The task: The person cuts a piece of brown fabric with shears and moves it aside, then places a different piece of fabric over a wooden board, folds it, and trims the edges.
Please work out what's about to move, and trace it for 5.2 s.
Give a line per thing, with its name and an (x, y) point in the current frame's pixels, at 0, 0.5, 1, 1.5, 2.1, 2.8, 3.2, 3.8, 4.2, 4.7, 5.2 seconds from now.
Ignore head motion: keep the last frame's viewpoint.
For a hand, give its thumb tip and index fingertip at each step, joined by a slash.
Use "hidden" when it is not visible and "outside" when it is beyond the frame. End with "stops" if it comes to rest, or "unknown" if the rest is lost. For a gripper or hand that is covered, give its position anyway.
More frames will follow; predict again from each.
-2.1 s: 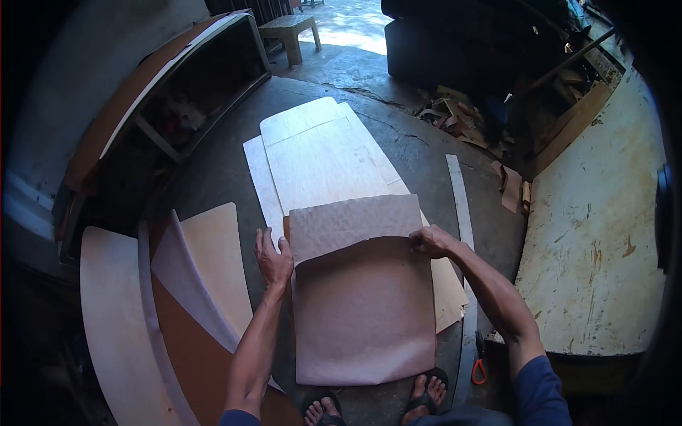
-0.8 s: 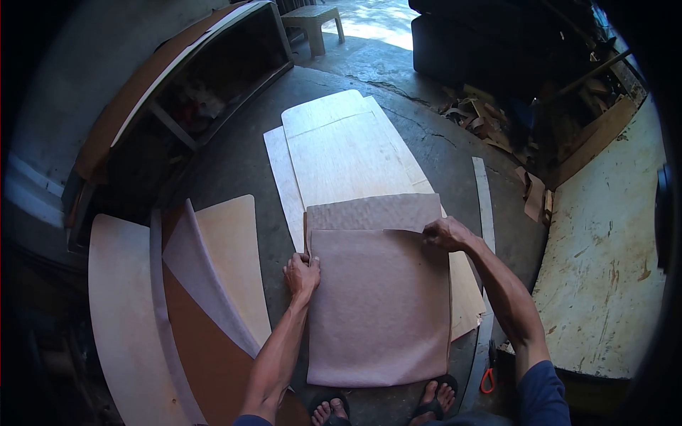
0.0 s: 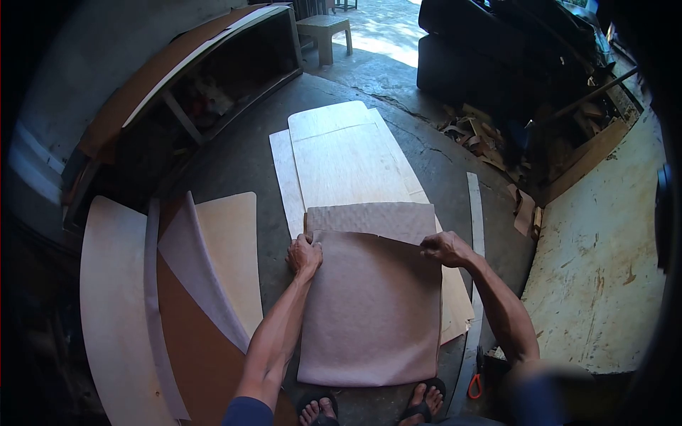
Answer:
folded brown fabric with mauve backing: (372, 298) (375, 299) (368, 285) (370, 284) (365, 287) (365, 290) (366, 295) (364, 318) (370, 350) (372, 372) (476, 337)
left hand: (318, 245)/(307, 240) (304, 250)/(303, 250) (315, 218)/(308, 220) (312, 219)/(303, 218) (317, 216)/(311, 216) (303, 222)/(290, 223) (310, 228)/(301, 225) (334, 255)/(328, 241) (343, 280)/(350, 263) (354, 306)/(363, 282) (312, 357)/(309, 332)
right hand: (424, 254)/(423, 246) (453, 264)/(451, 257) (416, 213)/(416, 210) (416, 213)/(418, 203) (346, 214)/(346, 201) (337, 212)/(334, 209) (343, 230)/(337, 227) (349, 254)/(345, 248) (360, 280)/(352, 271) (377, 302)/(368, 286) (646, 231)/(646, 212)

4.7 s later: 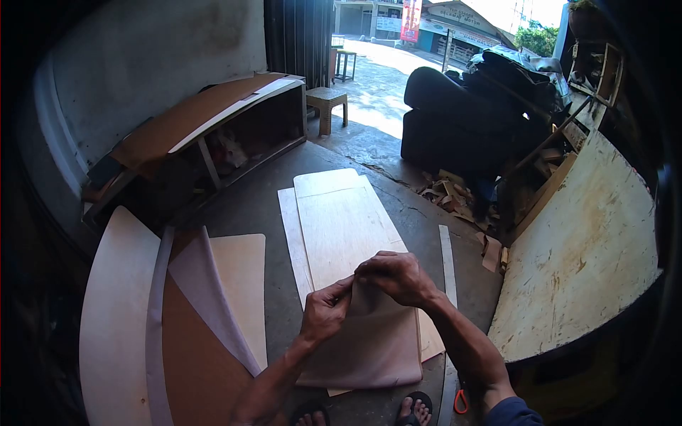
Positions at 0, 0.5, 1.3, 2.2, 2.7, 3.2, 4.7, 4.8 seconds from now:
folded brown fabric with mauve backing: (365, 339) (432, 291) (499, 298) (506, 294) (504, 292) (498, 284) (338, 288) (327, 268)
left hand: (352, 290)/(357, 274) (315, 346)/(312, 330) (344, 337)/(335, 329) (365, 343)/(362, 334) (364, 341)/(360, 333) (371, 341)/(367, 328) (204, 171)/(213, 157) (264, 143)/(270, 136)
right hand: (367, 279)/(361, 271) (506, 193)/(504, 184) (594, 176)/(590, 165) (605, 185)/(599, 179) (600, 183)/(595, 181) (592, 186)/(586, 179) (468, 309)/(463, 306) (445, 306)/(440, 306)

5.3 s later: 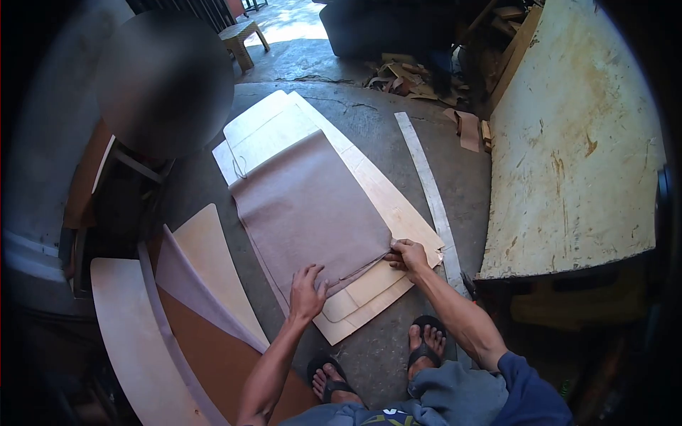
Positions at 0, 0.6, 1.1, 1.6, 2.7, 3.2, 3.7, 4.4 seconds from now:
left hand: (324, 281)/(320, 268) (288, 286)/(279, 289) (288, 283)/(287, 284) (288, 291)/(288, 290) (285, 292)/(284, 291) (280, 290)/(279, 289) (283, 294)/(282, 292) (283, 294)/(282, 293)
right hand: (392, 242)/(391, 244) (398, 250)/(399, 253) (402, 255)/(402, 257) (403, 257)/(403, 259) (395, 248)/(401, 242) (396, 252)/(400, 244) (387, 251)/(394, 245) (394, 245)/(397, 240)

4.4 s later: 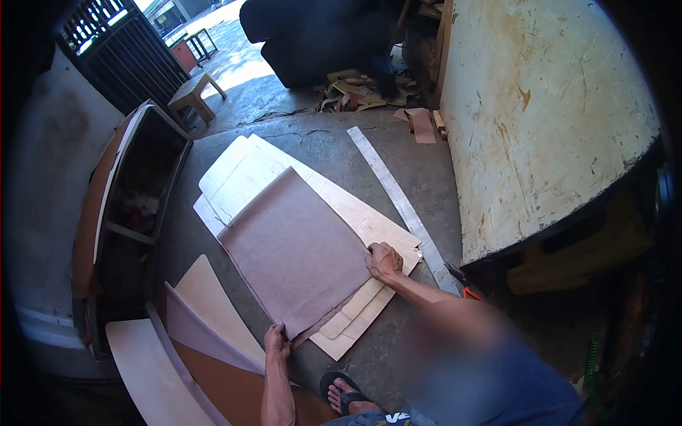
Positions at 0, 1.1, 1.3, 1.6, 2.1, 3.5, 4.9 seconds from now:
orange-handled shears: (464, 285) (464, 285) (464, 285) (464, 285) (456, 288) (391, 293) (364, 274)
left hand: (281, 323)/(281, 322) (283, 323)/(282, 323) (284, 324)/(284, 323) (286, 326)/(284, 325) (334, 316)/(327, 305) stops
right hand: (369, 255)/(371, 250) (369, 251)/(371, 249) (370, 249)/(371, 248) (370, 250)/(372, 249) (465, 292)/(466, 279) (399, 301)/(409, 282) (377, 280)/(384, 263)

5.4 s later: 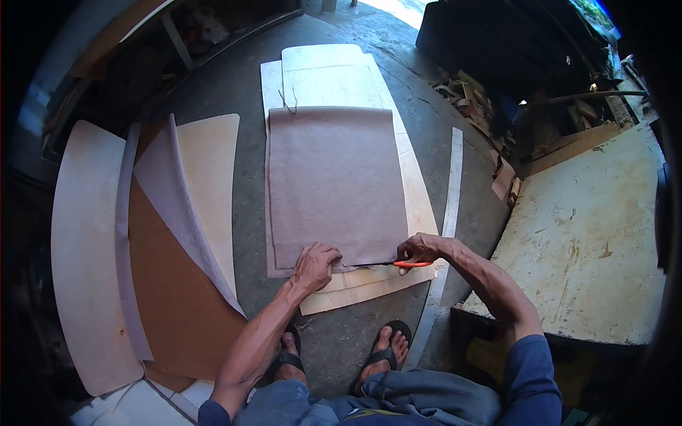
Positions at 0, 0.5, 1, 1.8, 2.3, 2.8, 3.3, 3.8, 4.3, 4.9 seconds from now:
orange-handled shears: (395, 264) (383, 267) (365, 267) (349, 268) (340, 270) (328, 271) (315, 270) (307, 273) (335, 328) (364, 297)
left hand: (327, 263)/(339, 256) (323, 255)/(338, 253) (320, 249)/(339, 250) (319, 249)/(340, 250) (320, 249)/(339, 251) (322, 245)/(340, 246) (324, 246)/(340, 244) (324, 243)/(339, 243) (329, 254)/(339, 251) (337, 266)/(338, 258)
right hand: (400, 275)/(405, 263) (385, 277)/(394, 267) (368, 278)/(377, 268) (351, 277)/(360, 268) (338, 280)/(353, 273) (328, 284)/(346, 277) (319, 280)/(335, 275) (301, 292)/(320, 282) (329, 345)/(347, 331) (359, 297)/(359, 308)

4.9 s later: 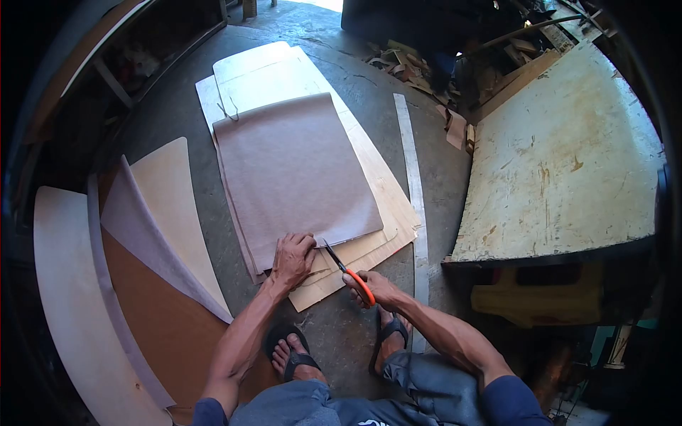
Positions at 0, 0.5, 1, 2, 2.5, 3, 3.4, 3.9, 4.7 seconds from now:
orange-handled shears: (350, 275) (345, 279) (343, 277) (329, 284) (314, 287) (339, 299) (363, 280) (425, 277) (428, 274)
left hand: (315, 253)/(313, 245) (316, 254)/(316, 248) (317, 254)/(317, 249) (316, 254)/(316, 250) (316, 257)/(315, 250) (315, 254)/(314, 249) (278, 268)/(273, 256) (271, 268)/(270, 258) (287, 225)/(281, 217)
right hand: (344, 276)/(349, 287) (341, 279)/(346, 293) (336, 278)/(346, 292) (326, 281)/(328, 295) (311, 283)/(315, 296) (340, 294)/(340, 303) (359, 279)/(370, 286) (400, 268)/(416, 257) (316, 224)/(316, 217)

